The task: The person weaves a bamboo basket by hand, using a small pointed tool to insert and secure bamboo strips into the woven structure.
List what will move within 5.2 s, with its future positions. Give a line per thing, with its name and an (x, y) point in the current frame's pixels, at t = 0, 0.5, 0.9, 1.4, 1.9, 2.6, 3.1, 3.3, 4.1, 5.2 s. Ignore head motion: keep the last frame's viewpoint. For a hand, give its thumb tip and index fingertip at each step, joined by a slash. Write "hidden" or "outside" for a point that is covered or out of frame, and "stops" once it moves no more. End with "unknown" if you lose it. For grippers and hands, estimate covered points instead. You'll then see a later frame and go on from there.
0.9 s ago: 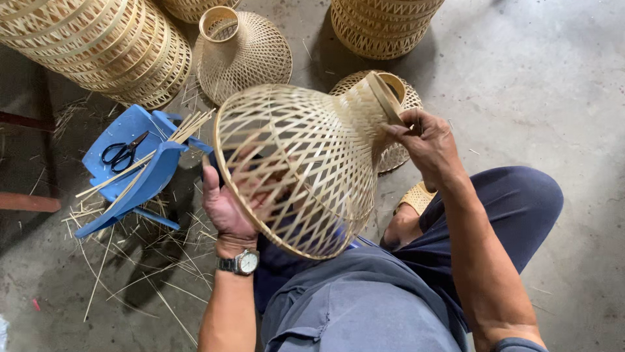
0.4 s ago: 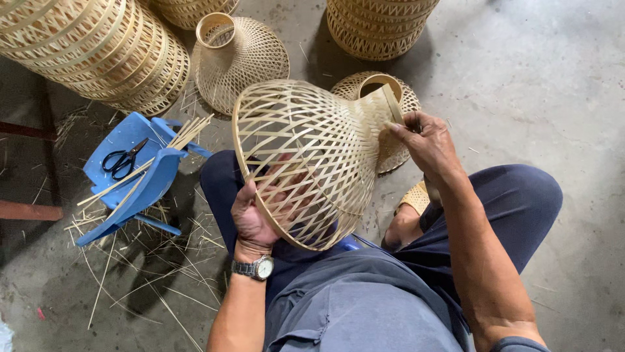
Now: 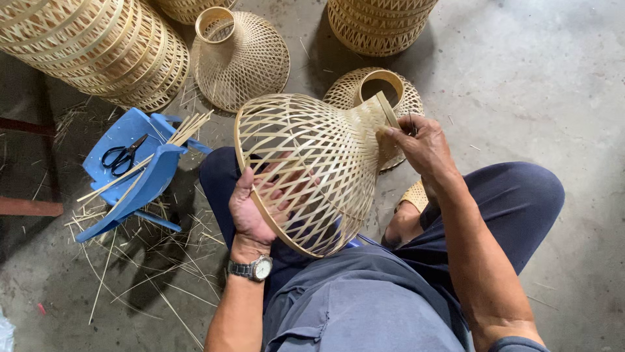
bell-shaped woven bamboo basket: (314, 168) (312, 170) (304, 166) (302, 168) (301, 168) (310, 169) (314, 166) (309, 162) (307, 157) (317, 162)
small dark pointed tool: (411, 128) (412, 133) (417, 140) (415, 138) (414, 139) (416, 137) (415, 124) hidden hidden (417, 118)
left hand: (247, 167)/(291, 153) (244, 176)/(281, 154) (221, 188)/(277, 152) (237, 189)/(277, 153) (237, 189)/(279, 153) (241, 190)/(286, 157) (247, 170)/(281, 144) (244, 181)/(288, 156) (241, 160)/(277, 134) (255, 186)/(297, 158)
right hand: (385, 128)/(389, 130) (387, 132)/(387, 129) (392, 134)/(390, 131) (389, 136)/(387, 132) (388, 134)/(387, 133) (389, 131)/(388, 127) (388, 122)/(389, 125) (393, 118)/(389, 118) (391, 120)/(391, 121) (392, 121)/(395, 115)

